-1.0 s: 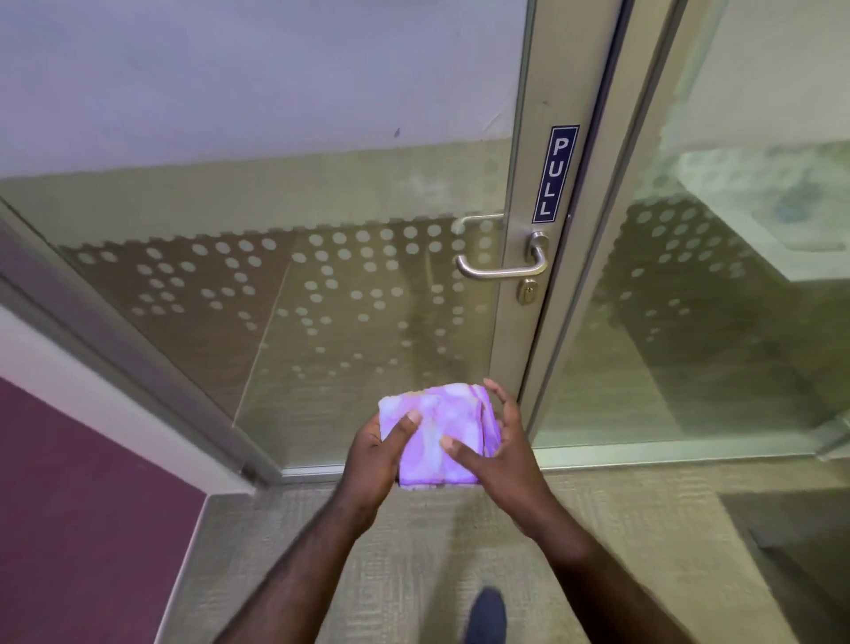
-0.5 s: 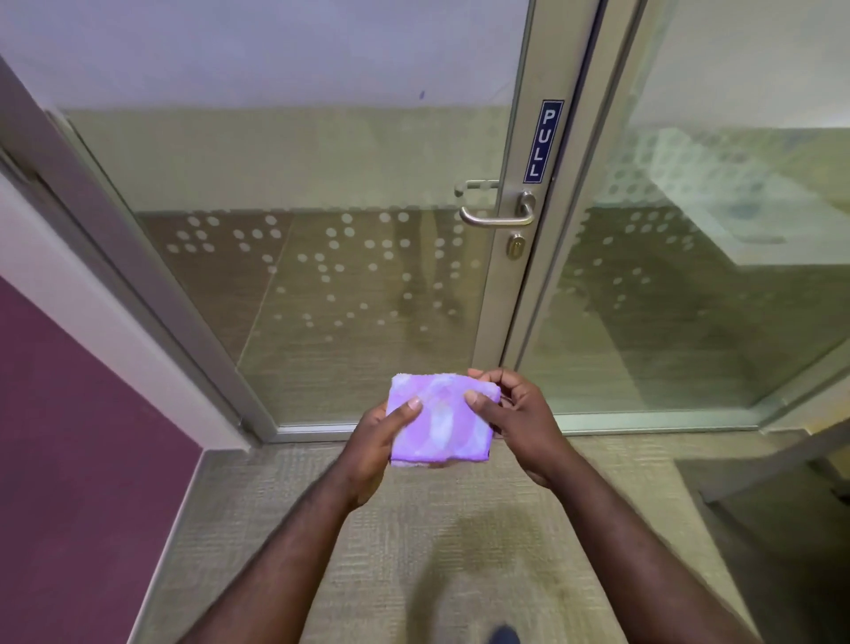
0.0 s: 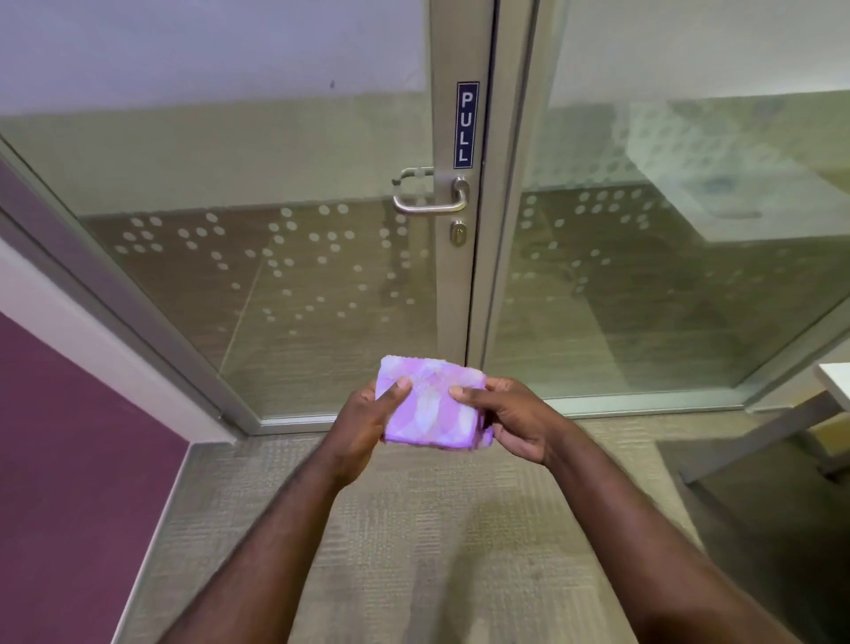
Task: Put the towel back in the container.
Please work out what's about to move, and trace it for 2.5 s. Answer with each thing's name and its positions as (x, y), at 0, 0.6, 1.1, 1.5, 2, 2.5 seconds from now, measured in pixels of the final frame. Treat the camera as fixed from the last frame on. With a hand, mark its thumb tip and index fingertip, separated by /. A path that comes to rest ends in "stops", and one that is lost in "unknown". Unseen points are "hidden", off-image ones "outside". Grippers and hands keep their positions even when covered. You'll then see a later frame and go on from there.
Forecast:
folded purple and white towel: (430, 402) (575, 347) (798, 333) outside outside outside
left hand: (414, 381)/(428, 383) (557, 346)/(544, 334) (800, 314)/(789, 307) outside outside outside
right hand: (448, 395)/(444, 400) (596, 361)/(603, 334) (828, 355)/(846, 351) outside outside outside

